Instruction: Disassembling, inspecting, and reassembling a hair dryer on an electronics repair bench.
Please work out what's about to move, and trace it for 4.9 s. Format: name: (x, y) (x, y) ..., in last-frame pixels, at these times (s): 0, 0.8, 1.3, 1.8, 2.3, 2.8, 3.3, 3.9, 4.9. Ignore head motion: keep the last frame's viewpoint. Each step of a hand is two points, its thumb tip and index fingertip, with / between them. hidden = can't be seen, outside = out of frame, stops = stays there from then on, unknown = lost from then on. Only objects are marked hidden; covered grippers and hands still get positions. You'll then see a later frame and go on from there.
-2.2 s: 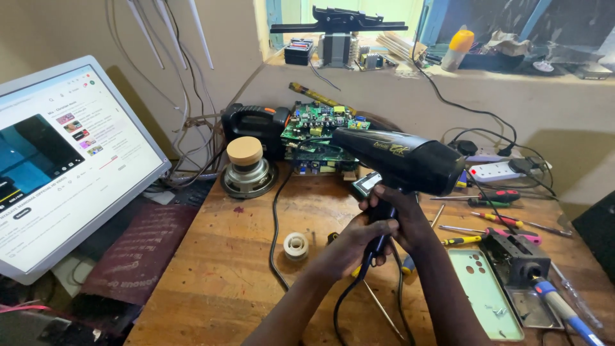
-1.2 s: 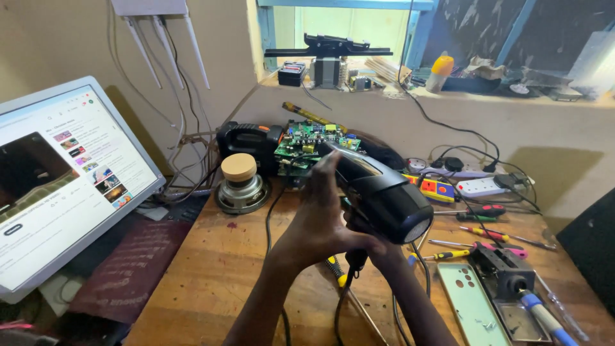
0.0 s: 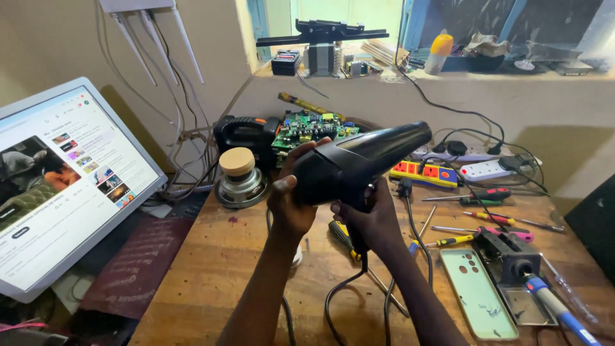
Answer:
black hair dryer body: (365, 161) (367, 173) (380, 178) (397, 183) (397, 185) (393, 185) (409, 177) (405, 185) (404, 176)
black hair dryer rear casing: (317, 178) (321, 176) (329, 179) (342, 182) (346, 187) (351, 186) (362, 172) (359, 179) (355, 171)
left hand: (291, 182)/(313, 143) (341, 184)/(342, 148) (348, 182)/(322, 150) (370, 192)/(345, 154) (341, 150)/(341, 156) (346, 151)/(343, 159) (380, 212)/(382, 206) (374, 203)/(378, 206) (393, 255)/(382, 216)
right hand: (335, 207)/(364, 187) (328, 218)/(336, 213) (387, 167)/(393, 165) (409, 186)/(414, 156) (400, 168)/(416, 169) (406, 168)/(412, 171) (433, 164)/(422, 160) (430, 170)/(422, 170) (422, 177)/(430, 153)

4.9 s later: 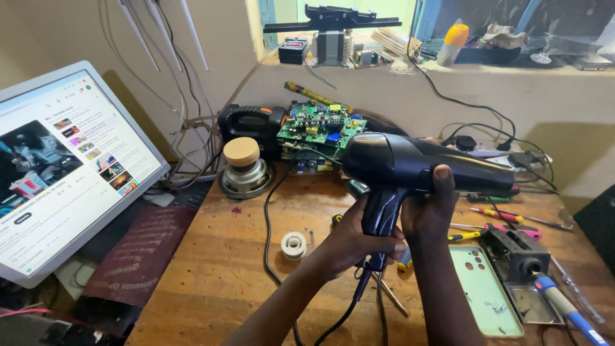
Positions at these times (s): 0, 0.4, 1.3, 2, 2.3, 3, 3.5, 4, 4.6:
black hair dryer body: (418, 166) (411, 167) (417, 167) (420, 168) (421, 166) (425, 167) (423, 166) (429, 166) (396, 155)
black hair dryer rear casing: (367, 161) (356, 162) (369, 163) (372, 163) (374, 159) (378, 159) (377, 158) (382, 159) (357, 155)
left hand: (404, 246)/(393, 207) (373, 201)/(391, 220) (364, 192)/(405, 223) (374, 181)/(405, 225) (371, 174)/(408, 220) (405, 181)/(412, 218) (425, 205)/(412, 219) (426, 210)/(414, 224) (388, 204)/(380, 209)
right hand: (437, 168)/(445, 143) (422, 161)/(443, 144) (445, 162)/(428, 147) (449, 160)/(429, 154) (455, 157)/(423, 151) (459, 162)/(437, 153) (465, 156)/(440, 149) (464, 156)/(436, 148) (394, 165)/(368, 159)

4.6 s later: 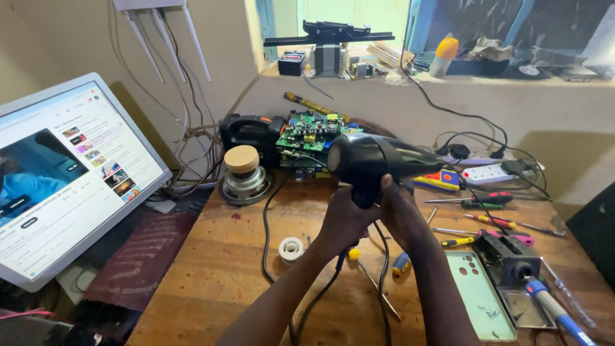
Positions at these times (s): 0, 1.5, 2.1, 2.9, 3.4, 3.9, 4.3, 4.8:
black hair dryer body: (389, 161) (371, 162) (355, 173) (333, 170) (332, 172) (333, 172) (337, 172) (339, 172)
black hair dryer rear casing: (353, 161) (396, 173) (390, 179) (416, 184) (397, 181) (403, 171) (408, 170) (417, 172)
left hand: (383, 208)/(375, 213) (375, 206)/(355, 209) (361, 209)/(361, 213) (335, 202)/(342, 213) (324, 201)/(341, 204) (327, 205)/(342, 213) (337, 211)/(350, 211) (330, 205)/(345, 206)
right hand: (388, 170)/(363, 165) (360, 180)/(371, 169) (360, 197)/(362, 196) (394, 192)/(381, 195) (397, 211)/(374, 192) (365, 197)/(366, 181) (358, 183)/(372, 163) (376, 185)/(379, 190)

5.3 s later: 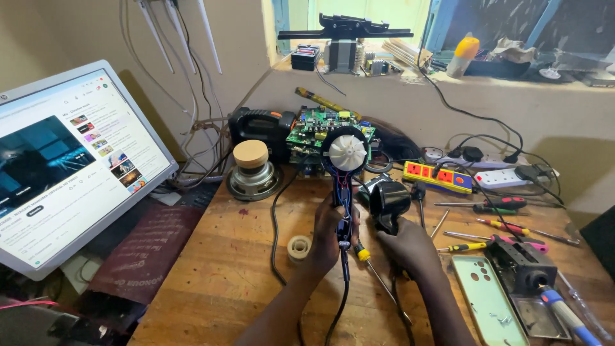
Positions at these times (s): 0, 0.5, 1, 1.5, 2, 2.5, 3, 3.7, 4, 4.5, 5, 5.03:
black hair dryer body: (344, 165) (350, 168) (345, 167) (342, 167) (340, 165) (337, 161) (325, 155) (331, 151) (336, 153) stops
black hair dryer rear casing: (389, 199) (401, 198) (401, 198) (401, 198) (401, 198) (401, 198) (402, 204) (406, 174) (394, 175) stops
left hand: (342, 207)/(355, 191) (350, 211)/(362, 193) (343, 207)/(356, 187) (340, 206)/(353, 188) (337, 204)/(353, 188) (329, 198)/(349, 187) (311, 178)/(338, 194) (324, 183)/(342, 194) (327, 186)/(345, 192) (325, 193)/(346, 188) (325, 192)/(344, 193) (326, 192)/(345, 194)
right hand: (375, 234)/(390, 230) (377, 207)/(381, 197) (360, 232)/(354, 219) (357, 237)/(346, 224) (357, 235)/(346, 231) (400, 222)/(389, 205) (380, 212)/(379, 218) (369, 194)/(376, 187) (386, 201)/(377, 185) (392, 207)/(376, 194) stops

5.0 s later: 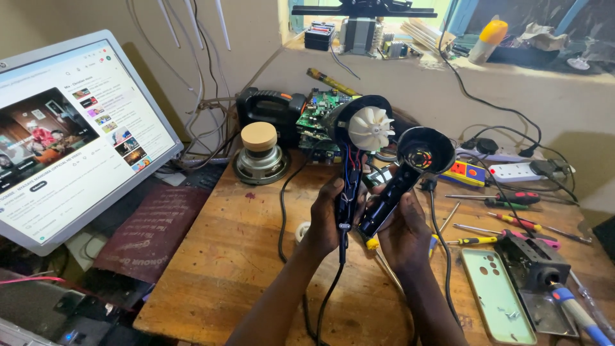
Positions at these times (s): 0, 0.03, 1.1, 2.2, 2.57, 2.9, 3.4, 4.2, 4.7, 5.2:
black hair dryer body: (357, 140) (356, 140) (353, 136) (349, 143) (349, 144) (353, 146) (352, 147) (365, 154) (380, 149) (406, 161)
black hair dryer rear casing: (421, 159) (421, 158) (426, 159) (419, 154) (412, 153) (409, 154) (419, 154) (411, 156) (428, 157) (455, 180)
left hand: (340, 178)/(359, 180) (340, 178)/(359, 180) (348, 179)/(362, 175) (361, 181)/(369, 171) (367, 184)/(371, 170) (369, 184)/(375, 171) (363, 182)/(372, 176) (368, 185)/(375, 174) (380, 200)/(387, 183) (400, 218)/(406, 189)
right hand: (408, 194)/(392, 180) (407, 194)/(391, 180) (388, 194)/(390, 173) (384, 189)/(393, 176) (379, 191)/(389, 180) (386, 192)/(389, 183) (392, 189)/(394, 181) (387, 195)/(391, 185) (391, 195)/(389, 177) (402, 186)/(377, 186)

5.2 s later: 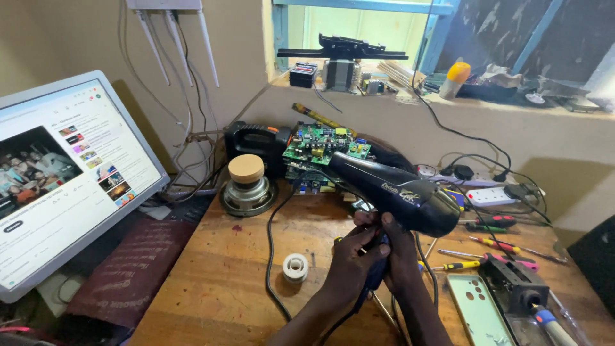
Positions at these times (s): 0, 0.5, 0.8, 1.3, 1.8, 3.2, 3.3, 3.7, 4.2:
black hair dryer body: (389, 192) (405, 197) (418, 195) (425, 193) (425, 195) (414, 204) (410, 204) (393, 202) (381, 195)
black hair dryer rear casing: (435, 211) (444, 221) (451, 221) (455, 216) (452, 218) (402, 192) (428, 186) (421, 194) (428, 203)
left hand: (387, 249)/(391, 220) (396, 259)/(369, 235) (404, 271)/(383, 243) (415, 274)/(407, 227) (412, 285)/(394, 247) (379, 259)/(376, 250) (387, 260)/(381, 247) (401, 271)/(400, 260) (389, 189)/(380, 183)
right hand: (387, 217)/(363, 217) (397, 212)/(388, 224) (424, 216)/(404, 224) (441, 219)/(412, 228) (446, 226)/(411, 233) (391, 222)/(374, 226) (390, 224)/(375, 228) (384, 226)/(374, 226) (369, 220)/(375, 232)

